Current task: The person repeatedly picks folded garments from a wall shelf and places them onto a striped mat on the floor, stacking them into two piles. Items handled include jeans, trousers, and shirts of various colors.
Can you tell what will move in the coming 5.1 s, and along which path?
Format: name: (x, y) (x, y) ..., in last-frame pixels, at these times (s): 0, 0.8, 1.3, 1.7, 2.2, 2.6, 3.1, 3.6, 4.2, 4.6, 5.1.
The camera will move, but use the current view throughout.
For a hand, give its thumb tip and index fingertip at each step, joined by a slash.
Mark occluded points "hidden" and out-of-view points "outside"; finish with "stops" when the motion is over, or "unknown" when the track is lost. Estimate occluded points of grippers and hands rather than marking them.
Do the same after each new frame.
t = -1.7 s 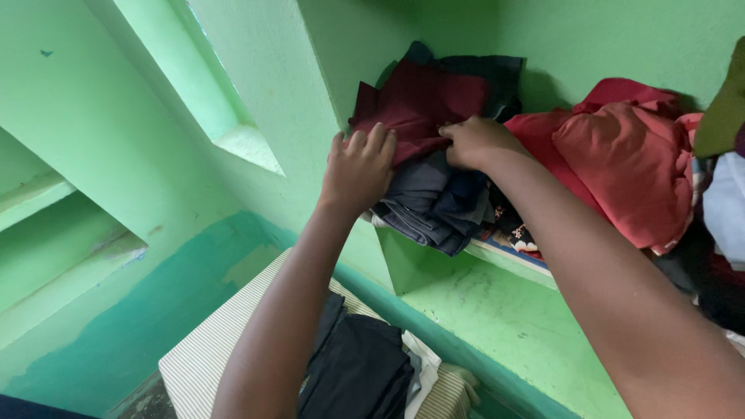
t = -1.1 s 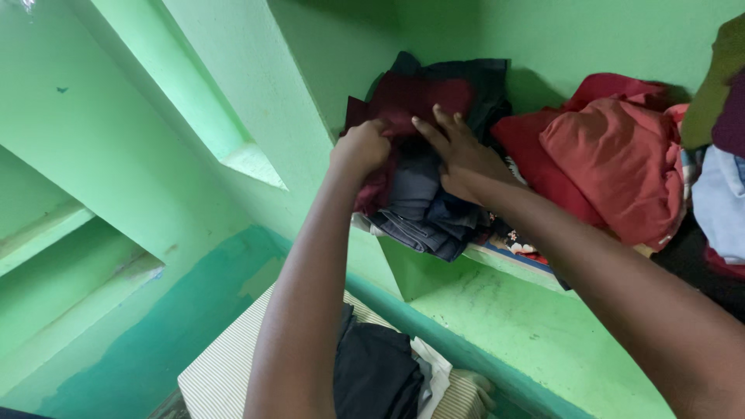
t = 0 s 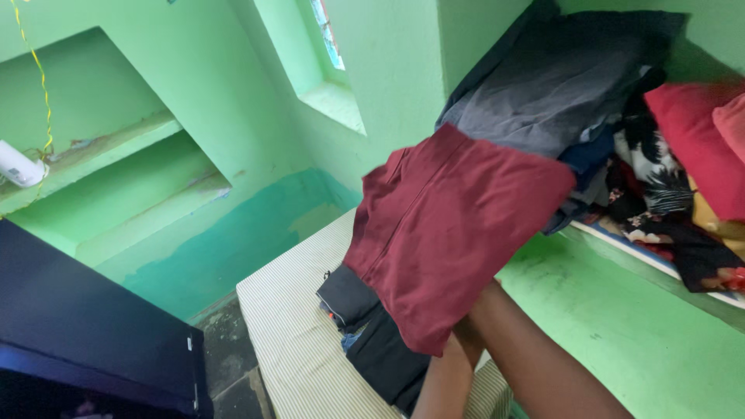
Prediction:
maroon folded garment: (448, 227) (399, 353) (345, 276) stops
purple-grey folded garment: (547, 99) (547, 99) (547, 99) (547, 99) (547, 99) (547, 99) (547, 99) (547, 99) (547, 99) (547, 99) (573, 67)
left hand: (433, 278)/(441, 267) (348, 350)/(339, 325) (329, 287)/(312, 274) (376, 327)/(367, 314) (379, 298)/(383, 265) (383, 279)/(379, 254) (371, 277)/(366, 257) (349, 292)/(342, 272) (403, 286)/(400, 259) (545, 172)/(543, 125) (537, 105)/(522, 98)
right hand: (449, 214)/(416, 209) (421, 317)/(416, 300) (388, 270)/(398, 246) (382, 308)/(388, 290) (383, 303)/(388, 286) (383, 300)/(388, 285) (382, 298)/(387, 283) (382, 299)/(390, 284) (416, 255)/(424, 235) (584, 118)/(604, 86) (589, 133)/(612, 103)

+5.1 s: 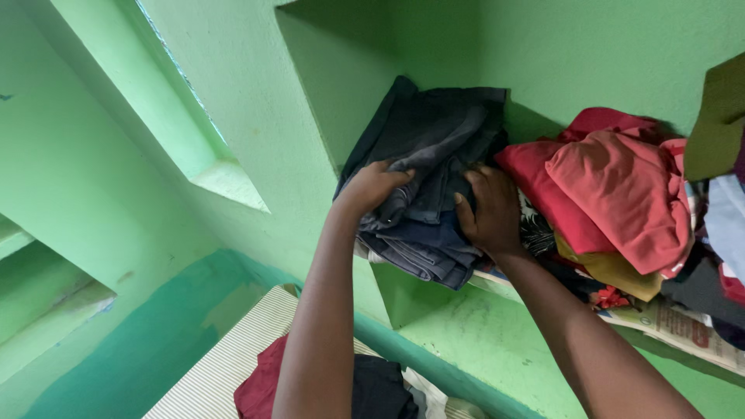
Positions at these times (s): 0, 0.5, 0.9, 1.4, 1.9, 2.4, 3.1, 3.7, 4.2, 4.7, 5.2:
purple-grey folded garment: (425, 151) (415, 156) (429, 156) (434, 248) (323, 395) (266, 381) stops
light blue shorts with white label: (436, 111) (436, 111) (436, 111) (436, 111) (436, 111) (436, 111) (436, 111) (436, 111) (423, 145) (415, 138) (428, 260)
left hand: (411, 177)/(399, 170) (388, 167)/(392, 164) (426, 192)/(420, 169) (421, 358)/(439, 318) outside outside outside (451, 211)/(426, 160) (410, 161)/(399, 163) (388, 155)/(391, 149) (394, 356)/(429, 316)
right hand: (456, 197)/(464, 172) (455, 199)/(452, 182) (456, 193)/(458, 176) (441, 258)/(428, 249) (321, 371)/(307, 379) (361, 379)/(357, 384) (374, 284)/(370, 258) (485, 222)/(489, 191) (487, 228)/(490, 195) (488, 226)/(490, 196) (421, 280)/(403, 263)

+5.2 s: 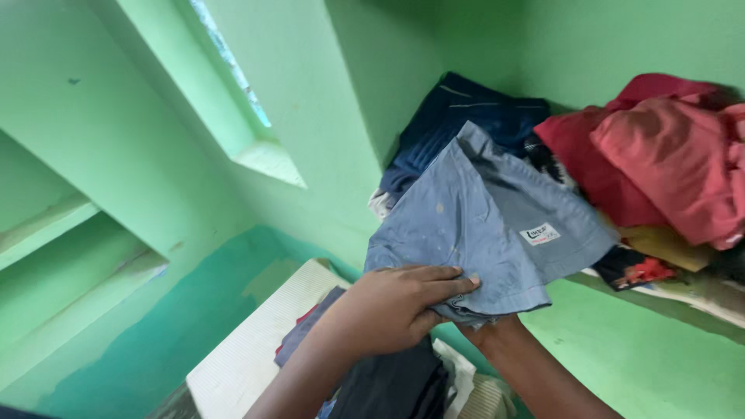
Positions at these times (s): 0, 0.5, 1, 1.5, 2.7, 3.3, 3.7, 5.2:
light blue shorts with white label: (477, 227) (349, 340) (301, 345) (307, 345) stops
blue shorts with white piping: (466, 114) (466, 114) (466, 114) (466, 114) (472, 137) (466, 127) (466, 129) (359, 290)
left hand: (442, 313)/(479, 278) (344, 417)/(363, 379) (317, 408)/(319, 377) outside/(359, 396) (497, 158)/(489, 152) (430, 141)/(436, 146) (443, 141)/(441, 148) (310, 283)/(343, 250)
right hand: (466, 251)/(447, 235) (382, 327)/(365, 319) (381, 362)/(367, 364) (417, 321)/(407, 322) (545, 150)/(537, 134) (535, 150)/(523, 150) (495, 151)/(499, 146) (420, 234)/(400, 237)

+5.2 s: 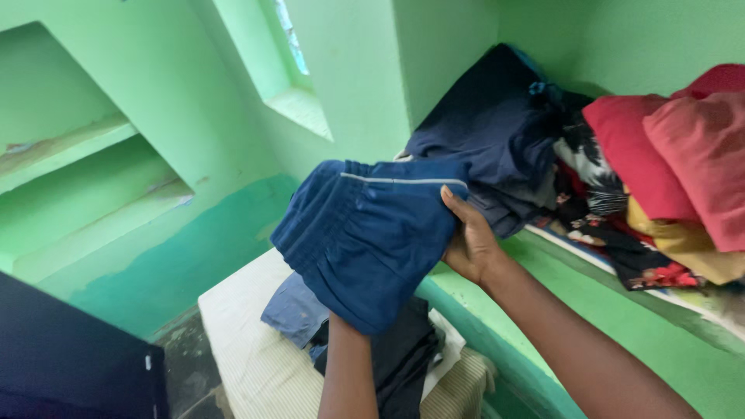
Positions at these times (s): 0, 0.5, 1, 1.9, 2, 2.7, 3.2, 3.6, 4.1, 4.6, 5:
blue shorts with white piping: (372, 239) (340, 329) (321, 285) (321, 290) (321, 288) stops
left hand: (325, 222)/(363, 196) (280, 304)/(309, 289) (273, 323)/(275, 331) (315, 293)/(301, 272) (315, 289)/(305, 265) (334, 286)/(326, 261) (347, 299)/(344, 275) (359, 294)/(357, 277) (394, 331)/(381, 304) (464, 238)/(461, 212) (503, 172)/(527, 119)
right hand: (446, 192)/(423, 193) (377, 303)/(380, 292) (367, 324)/(372, 302) (364, 325)/(368, 309) (364, 324)/(368, 309) (362, 318)/(365, 303) (367, 318)/(370, 302) (368, 321)/(372, 304) (396, 297)/(393, 286) (554, 136)/(534, 141) (584, 104)/(571, 106)

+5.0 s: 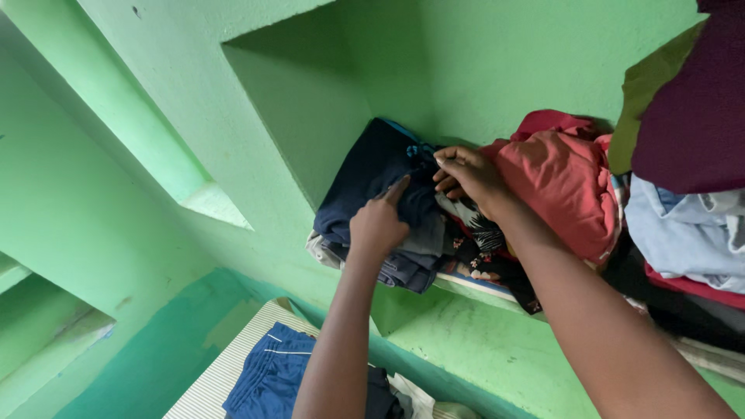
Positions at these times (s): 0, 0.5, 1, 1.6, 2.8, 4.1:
navy garment with cyan trim: (375, 180) (384, 174) (383, 168) (380, 243) (270, 373) (270, 373)
left hand: (399, 226)/(405, 177) (362, 199)/(359, 193) (359, 191)/(355, 186) (316, 306)/(317, 279) (276, 408)/(260, 387) outside/(272, 395)
right hand: (443, 155)/(437, 157) (448, 160)/(440, 167) (436, 181)/(433, 184) (370, 237)/(336, 241) outside (361, 365)/(346, 366)

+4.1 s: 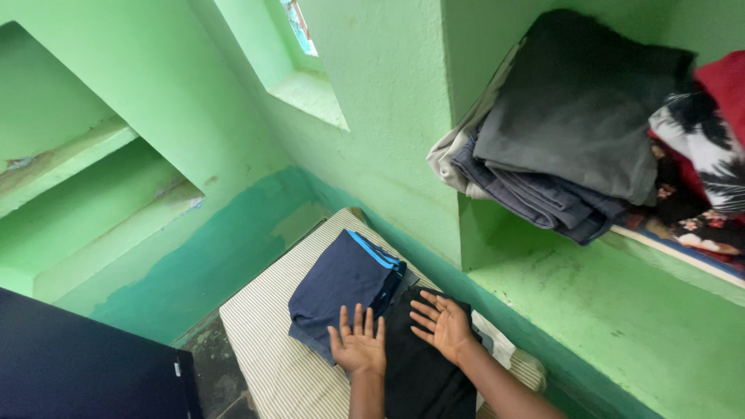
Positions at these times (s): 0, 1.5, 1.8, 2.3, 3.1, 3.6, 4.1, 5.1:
grey folded trousers: (582, 105) (582, 105) (582, 105) (582, 105) (546, 68) (574, 71) (452, 152) (320, 272)
left hand: (330, 327)/(344, 306) (620, 174)/(593, 138) (616, 140)/(593, 136) (609, 164)/(619, 128) (498, 99)/(503, 80) (535, 142)/(541, 112) (386, 261)/(415, 214) (297, 316)/(267, 308)
right hand: (439, 298)/(420, 294) outside/(679, 29) outside/(693, 24) outside/(693, 29) (644, 80)/(593, 85) (655, 49)/(585, 35) (534, 105)/(480, 95) (373, 253)/(379, 224)

